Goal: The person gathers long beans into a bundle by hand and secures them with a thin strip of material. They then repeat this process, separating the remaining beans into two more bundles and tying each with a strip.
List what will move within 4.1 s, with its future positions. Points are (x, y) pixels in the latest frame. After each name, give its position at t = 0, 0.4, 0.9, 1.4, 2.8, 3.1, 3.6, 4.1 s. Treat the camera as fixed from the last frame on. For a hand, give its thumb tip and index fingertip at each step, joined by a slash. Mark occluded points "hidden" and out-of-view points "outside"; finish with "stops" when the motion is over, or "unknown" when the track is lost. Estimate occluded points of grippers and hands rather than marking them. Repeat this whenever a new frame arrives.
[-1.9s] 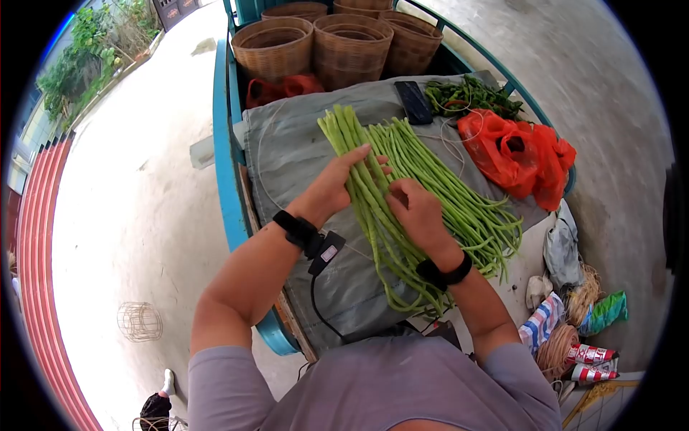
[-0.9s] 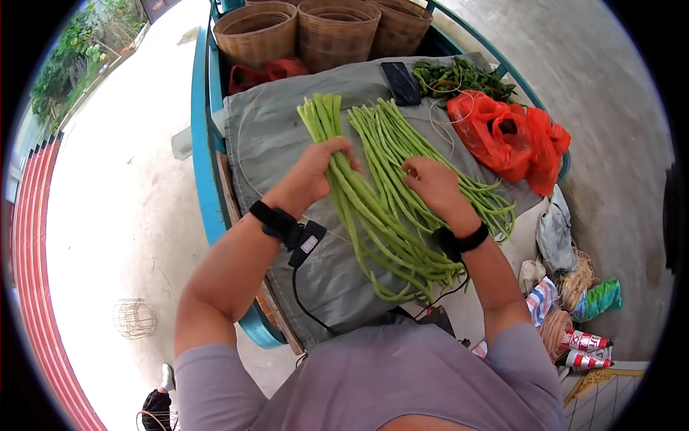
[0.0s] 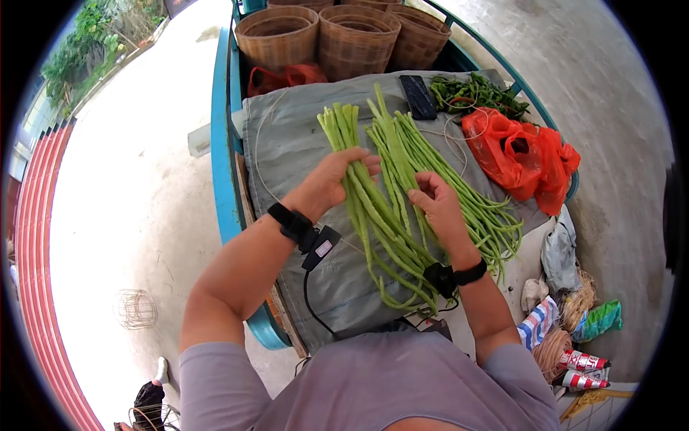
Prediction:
bundle of long green beans: (377, 215) (381, 210) (377, 215) (378, 214) (381, 219) (380, 216) (371, 215) (362, 216)
thin pale tying strip: (446, 136) (446, 136) (446, 136) (446, 136) (395, 166) (374, 157) (380, 143) (372, 155)
left hand: (364, 151)/(368, 155) (371, 145)/(380, 149) (371, 150)/(371, 156) (370, 150)/(371, 156) (387, 164)/(392, 158) (386, 161)/(392, 161) (358, 121)/(391, 161) (347, 117)/(385, 167)
right hand: (410, 193)/(411, 181) (401, 214)/(401, 200) (428, 190)/(422, 184) (458, 172)/(458, 164) (400, 163)/(402, 162) (361, 147)/(362, 145) (400, 105)/(395, 111) (357, 124)/(340, 134)

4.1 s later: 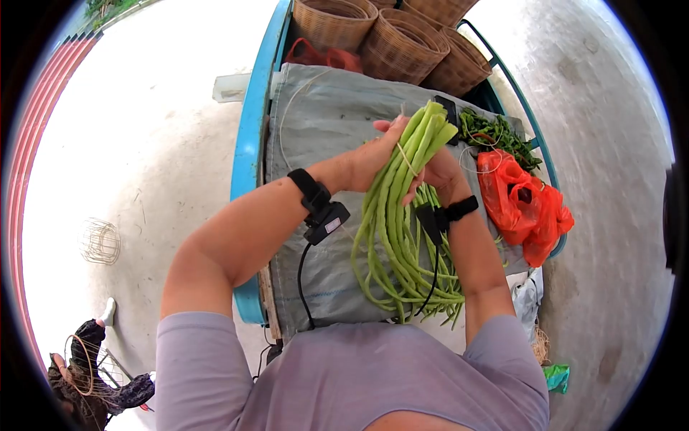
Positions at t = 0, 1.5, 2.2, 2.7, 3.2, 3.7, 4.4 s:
bundle of long green beans: (385, 210) (395, 224) (388, 226) (385, 218) stops
left hand: (401, 114)/(422, 172) (419, 148)/(419, 174) (419, 156)/(410, 181) (410, 145)/(410, 169) (414, 150)/(418, 171) (420, 158)/(422, 179) (406, 152)/(408, 168)
right hand: (406, 124)/(385, 127) (450, 134)/(437, 135) (425, 159)/(423, 166) (419, 165)/(419, 156) (415, 176)/(412, 164) (417, 184)/(408, 177) (419, 175)/(416, 169)

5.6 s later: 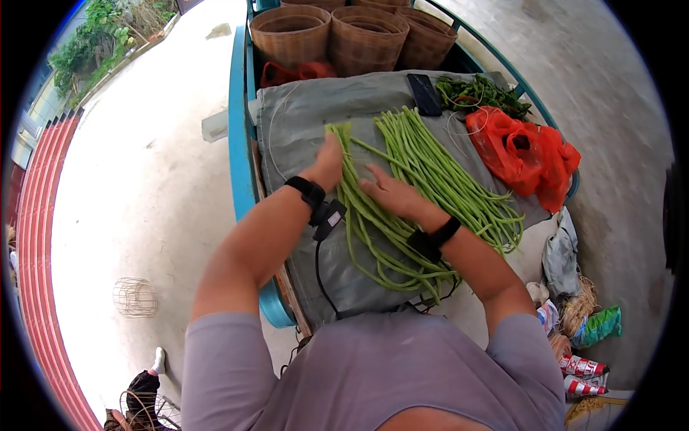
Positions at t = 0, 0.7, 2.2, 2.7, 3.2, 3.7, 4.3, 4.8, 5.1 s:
bundle of long green beans: (368, 218) (378, 219) (391, 249) (373, 256) (377, 269) (376, 275) (368, 252) (374, 246) (374, 246)
left hand: (329, 131)/(341, 141) (324, 167)/(325, 162) (403, 225)/(392, 223) (392, 237)/(382, 232) (411, 253)/(403, 256) (405, 264)/(399, 264) (423, 279)/(424, 274) (392, 152)/(391, 149) (360, 172)/(360, 170)
right hand: (361, 186)/(370, 171) (406, 237)/(419, 226) (455, 265)/(454, 250) (445, 263)/(436, 256) (430, 251)/(431, 244) (450, 257)/(448, 253) (468, 264)/(471, 260) (421, 198)/(428, 181) (414, 196)/(420, 181)

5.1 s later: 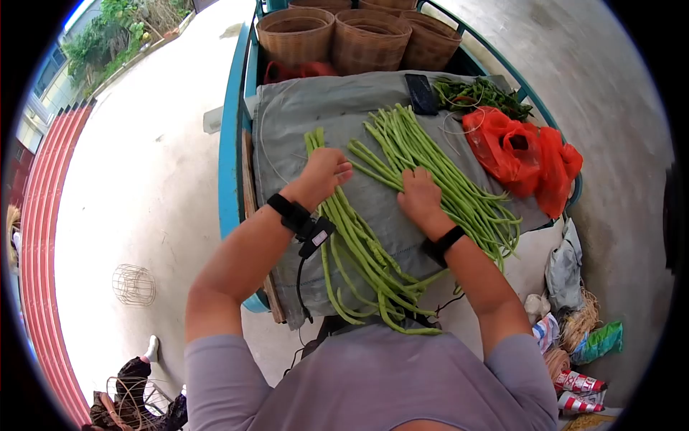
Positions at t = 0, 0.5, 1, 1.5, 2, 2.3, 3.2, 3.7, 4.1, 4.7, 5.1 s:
bundle of long green beans: hidden (406, 184) (390, 192) (392, 191) (393, 192) (393, 190) (394, 191) (382, 198) (386, 197) (393, 179) (380, 202)
left hand: (345, 164)/(345, 162) (352, 147)/(355, 157) (364, 138)/(374, 132) (373, 140)/(390, 139) (374, 139)/(394, 140) (373, 137)/(394, 137) (368, 137)/(383, 143) (365, 139)/(371, 159) (314, 122)/(324, 136) (311, 118)/(323, 131) (319, 123)/(332, 134)
right hand: (401, 191)/(408, 176) (403, 186)/(407, 179) (400, 199)/(396, 204) (405, 197)/(397, 204) (401, 188)/(395, 188) (406, 189)/(402, 189) (390, 208)/(399, 191) (384, 222)/(387, 202) (466, 254)/(466, 240) (509, 212)/(505, 194) (473, 244)/(463, 211)

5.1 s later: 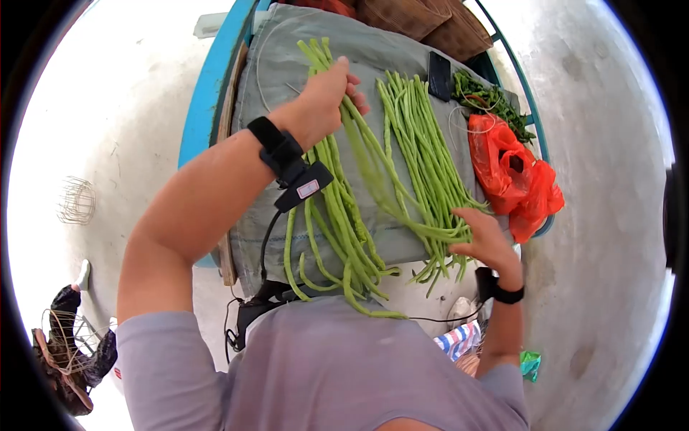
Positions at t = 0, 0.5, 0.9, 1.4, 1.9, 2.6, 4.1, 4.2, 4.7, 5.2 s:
bundle of long green beans: (336, 210) (336, 210) (336, 210) (336, 210) (336, 210) (336, 210) (342, 204) (343, 197) (358, 104) (335, 108)
thin pale tying strip: (320, 94) (320, 94) (320, 94) (320, 94) (320, 94) (320, 94) (320, 94) (332, 82) (375, 1) (325, 31)
bundle of long green beans: (379, 172) (361, 164) (369, 160) (379, 155) (364, 165) (376, 157) (397, 192) (396, 189) (395, 177) (391, 160)
left hand: (343, 60)/(352, 79) (355, 74)/(363, 91) (360, 71)/(367, 82) (382, 67)/(397, 84) (361, 83)/(363, 95) (372, 77)/(385, 82) (456, 170)/(460, 194) (455, 167)/(461, 191) (456, 149)/(463, 183) (431, 95)/(445, 119)
right hand: (455, 247)/(456, 212) (388, 169)/(394, 155) (402, 177)/(401, 159) (394, 165)/(394, 143) (400, 162)/(408, 151) (402, 160)/(405, 151) (308, 128)/(319, 116) (315, 121)/(329, 108) (351, 30)/(358, 29) (320, 49)/(326, 53)

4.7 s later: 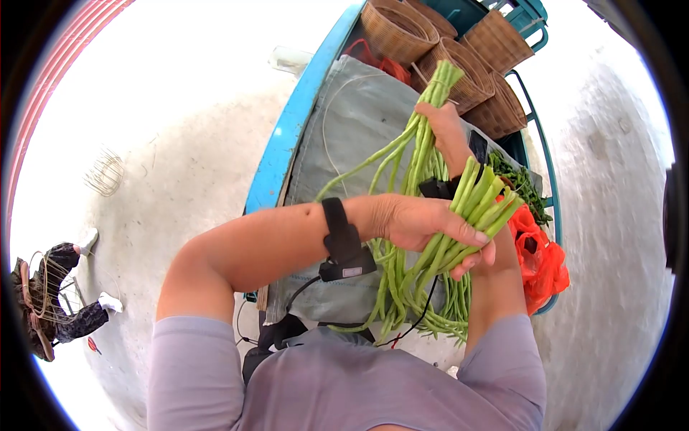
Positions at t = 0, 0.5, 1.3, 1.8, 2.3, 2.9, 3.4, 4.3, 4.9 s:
bundle of long green beans: (409, 178) (383, 172) (406, 237) stops
thin pale tying strip: (440, 83) (388, 97) hidden hidden hidden hidden hidden hidden hidden
bundle of long green beans: (439, 253) (435, 238) (406, 237) (404, 236) (408, 238) (414, 236) (419, 234) (437, 231) (421, 237)
left hand: (489, 240)/(488, 265) (477, 191)/(483, 211) (415, 153)/(417, 158) (417, 161)/(418, 166) (421, 165)/(421, 171) (436, 166)/(439, 174) (440, 168)/(444, 174) (465, 177)/(469, 181) (446, 175)/(440, 182)
right hand: (415, 106)/(420, 106) (380, 113)/(383, 117) (444, 254)/(450, 249) (438, 209)/(452, 204) (433, 220)/(441, 217) (441, 219)/(442, 217) (465, 223)/(457, 215) (453, 229)/(445, 220) (450, 230)/(448, 225)

